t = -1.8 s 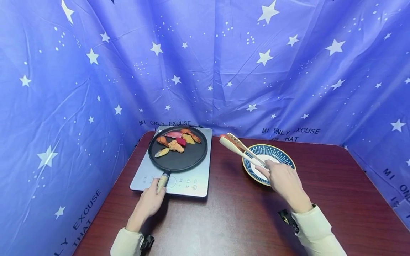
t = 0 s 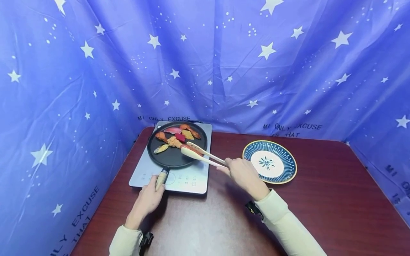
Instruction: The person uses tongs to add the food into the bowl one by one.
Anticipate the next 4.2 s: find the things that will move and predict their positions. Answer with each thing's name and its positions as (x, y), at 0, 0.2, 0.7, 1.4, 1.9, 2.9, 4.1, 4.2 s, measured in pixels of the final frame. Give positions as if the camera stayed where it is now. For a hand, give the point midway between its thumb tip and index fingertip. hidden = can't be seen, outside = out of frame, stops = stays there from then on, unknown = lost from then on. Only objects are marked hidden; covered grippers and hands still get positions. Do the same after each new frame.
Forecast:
cream-tipped metal tongs: (212, 160) (209, 161) (202, 161) (199, 162) (197, 162) stops
red sausage: (190, 149) (187, 152) (181, 154) (177, 154) (176, 153) stops
right hand: (229, 170) (225, 171) (219, 170) (213, 170) (210, 169) (206, 167) stops

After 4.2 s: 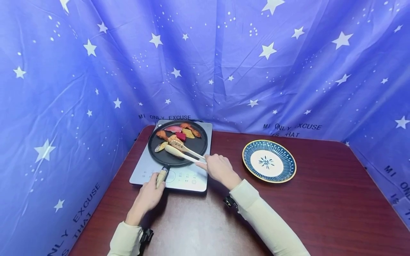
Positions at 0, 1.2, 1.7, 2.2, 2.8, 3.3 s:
cream-tipped metal tongs: (196, 159) (264, 166) (280, 174) (285, 182) (283, 185) hidden
right hand: (207, 165) (277, 176) (294, 187) (300, 195) (295, 199) unknown

